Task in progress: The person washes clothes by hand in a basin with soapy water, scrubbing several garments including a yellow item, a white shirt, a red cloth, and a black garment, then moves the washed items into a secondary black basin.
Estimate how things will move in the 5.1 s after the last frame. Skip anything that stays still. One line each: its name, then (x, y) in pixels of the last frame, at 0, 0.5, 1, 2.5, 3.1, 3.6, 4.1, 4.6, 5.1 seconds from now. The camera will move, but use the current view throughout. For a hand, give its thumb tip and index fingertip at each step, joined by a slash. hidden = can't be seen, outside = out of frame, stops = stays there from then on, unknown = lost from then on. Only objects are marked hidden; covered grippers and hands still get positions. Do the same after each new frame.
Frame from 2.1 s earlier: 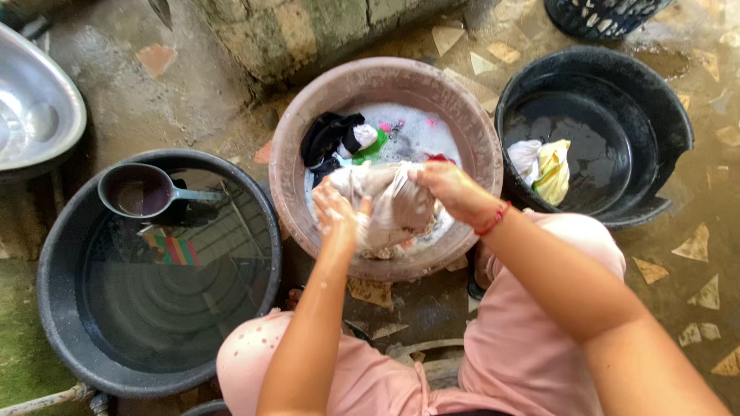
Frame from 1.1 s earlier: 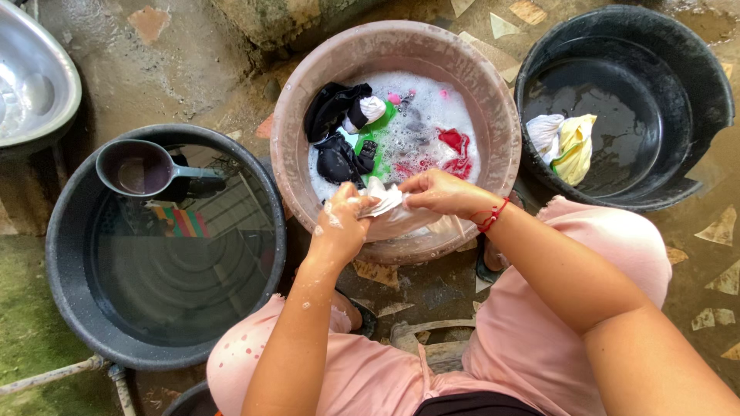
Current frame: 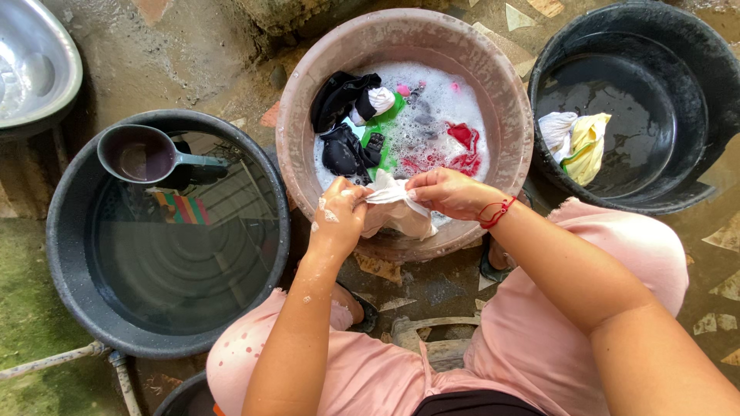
white striped garment: (393, 206) (395, 205) (394, 205) (395, 205) (429, 190) (414, 156) (394, 214) (419, 156) (390, 172)
left hand: (367, 202)/(369, 191) (365, 200)/(371, 192) (363, 202)/(367, 196) (374, 201)/(368, 196) (380, 173)/(399, 176) (388, 162)/(394, 160) (379, 163)/(390, 166) (402, 179)/(400, 168) (378, 150)/(375, 153)
right hand: (411, 193)/(406, 196) (407, 201)/(399, 208) (407, 200)/(403, 204) (405, 202)/(412, 211) (364, 159)/(375, 174) (444, 83)/(422, 73) (361, 183)/(364, 183) (411, 153)/(404, 151) (378, 99)/(379, 101)

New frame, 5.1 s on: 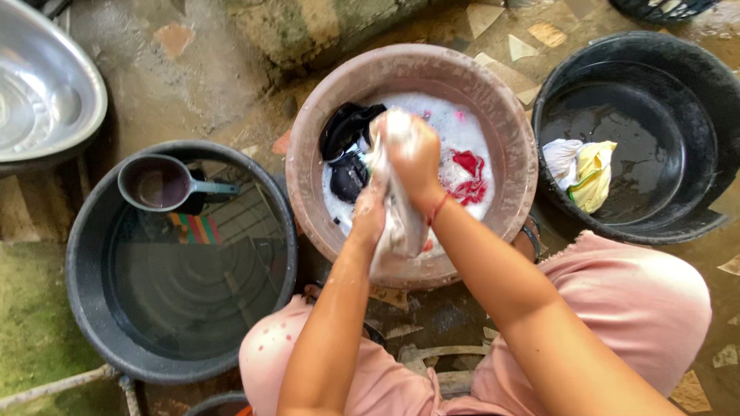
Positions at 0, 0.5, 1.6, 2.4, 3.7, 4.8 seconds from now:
white striped garment: (397, 194) (380, 177) (405, 209) (421, 214) (410, 203) (596, 101)
left hand: (385, 174)/(383, 176) (363, 162)/(385, 160) (403, 210)/(401, 212) (453, 236)/(438, 214) (417, 175)/(426, 179) (404, 207)/(401, 206)
right hand: (385, 128)/(385, 129) (395, 213)/(393, 183) (435, 200)/(443, 190) (441, 188)/(427, 194) (401, 209)/(408, 189) (475, 159)/(481, 152)

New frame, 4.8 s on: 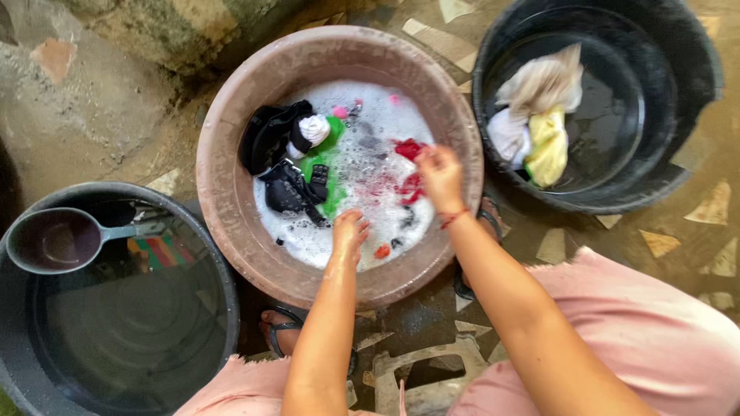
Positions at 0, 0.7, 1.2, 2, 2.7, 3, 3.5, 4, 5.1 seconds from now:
red cloth: (410, 168) (410, 168) (363, 164) (359, 227) (361, 226) (317, 221) (335, 257) (311, 256) (315, 245)
white soap bar: hidden hidden (416, 161) (382, 237) (385, 207) (329, 237) (337, 185) (308, 228) (322, 212)
left hand: (357, 212)/(355, 209) (393, 260)/(390, 247) (361, 181)/(357, 184) (348, 223)/(365, 230) (314, 202)/(326, 198) (321, 201)/(332, 187) (345, 220)/(355, 210) (309, 202)/(325, 190) (311, 207)/(330, 190)
right hand: (420, 153)/(426, 144) (383, 216)/(391, 191) (411, 170)/(409, 149) (356, 225)/(351, 224) (357, 211)/(375, 194) (312, 238)/(310, 226) (337, 182)/(337, 176) (312, 224)/(307, 198) (325, 226)/(325, 198)

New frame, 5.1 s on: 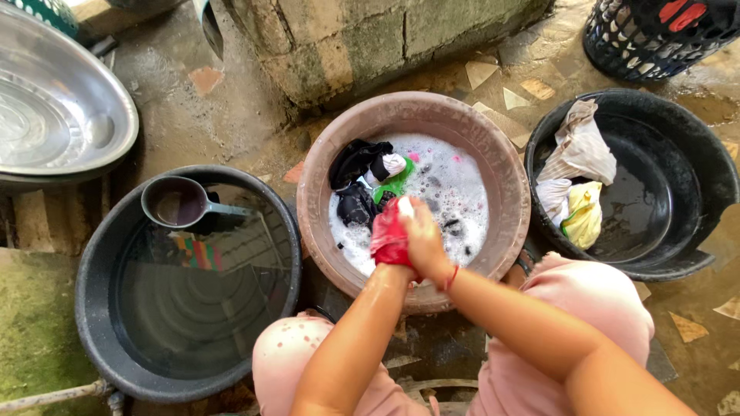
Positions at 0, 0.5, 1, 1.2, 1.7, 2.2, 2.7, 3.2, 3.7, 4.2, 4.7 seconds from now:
red cloth: (390, 236) (399, 215) (391, 222) (400, 238) (390, 207) (392, 246) (386, 219) (384, 261) (361, 255) (405, 248) (432, 259)
white soap bar: (406, 207) (444, 197) (399, 219) (426, 187) (434, 204) (405, 223) (434, 218) (395, 247) (369, 220) stops
left hand: (395, 205)/(411, 197) (381, 192)/(403, 183) (395, 197)/(413, 192) (415, 221)/(434, 220) (373, 189)/(392, 182) (395, 209)/(412, 205) (374, 178)/(393, 175) (390, 222)/(405, 218) (359, 229)/(375, 227) (371, 242)/(403, 240) (412, 221)/(435, 225)
right hand: (403, 220)/(406, 202) (438, 197)/(438, 191) (405, 219)/(405, 206) (424, 186)/(419, 179) (432, 203)/(415, 199) (400, 227)/(402, 211) (425, 215)/(417, 213) (396, 243)/(387, 235) (376, 254)/(371, 252) (461, 168)/(442, 162) (430, 189)/(428, 206)

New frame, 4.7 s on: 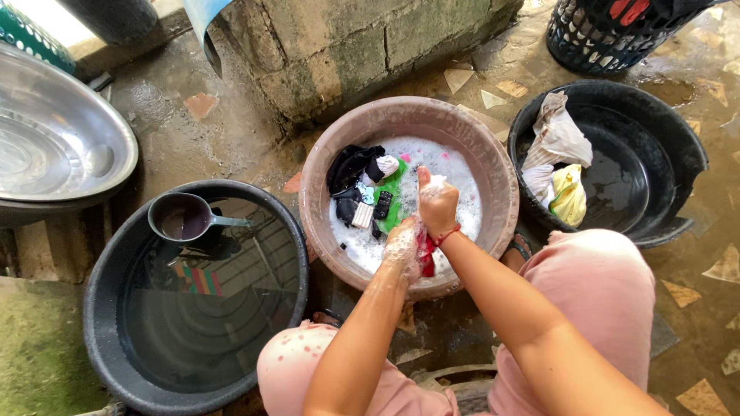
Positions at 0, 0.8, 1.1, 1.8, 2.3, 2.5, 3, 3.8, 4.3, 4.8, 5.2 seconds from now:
red cloth: (424, 248) (411, 203) (415, 237) (420, 198) (408, 228) (384, 206) (415, 236) (405, 214) (398, 230) (382, 214) (392, 240)
left hand: (401, 215)/(423, 217) (381, 182)/(401, 188) (396, 192)/(412, 196) (390, 198)/(396, 211) (415, 213)/(423, 225) (401, 201)/(406, 206) (370, 203)/(381, 206) (387, 202)/(396, 216) (384, 197)/(400, 212) (360, 184)/(369, 195) (384, 207)/(395, 214)
right hand: (414, 183)/(414, 199) (431, 149)/(416, 153) (401, 164)/(404, 175) (440, 134)/(431, 143) (375, 164)/(385, 173) (400, 187)/(409, 182) (353, 237)/(359, 234) (397, 164)/(389, 177) (380, 154)/(384, 163) (401, 211)/(400, 206) (380, 198)/(382, 198)

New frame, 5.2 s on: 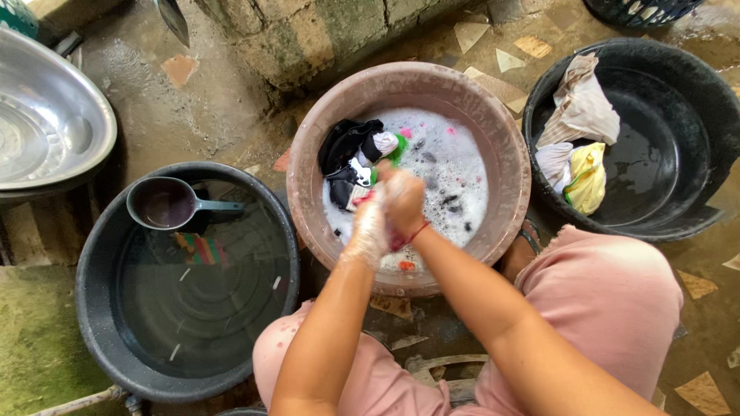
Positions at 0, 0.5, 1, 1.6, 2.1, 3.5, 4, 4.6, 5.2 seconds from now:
red cloth: (387, 225) (395, 215) (399, 212) (385, 213) (371, 214) (386, 199) (416, 196) (372, 199) (402, 192)
left hand: (380, 188)/(392, 195) (402, 200)/(408, 203) (360, 173)/(378, 178) (368, 177)/(381, 183) (358, 172)/(386, 179) (375, 183)/(381, 188) (378, 182)/(386, 195) (358, 179)/(384, 184) (411, 202)/(406, 178)
right hand: (375, 179)/(378, 179) (385, 137)/(396, 149) (372, 183)/(366, 177) (390, 157)/(396, 157) (358, 210)/(362, 217) (393, 206)/(393, 191) (379, 179)/(373, 176) (370, 175)/(372, 181) (431, 188)/(413, 191)

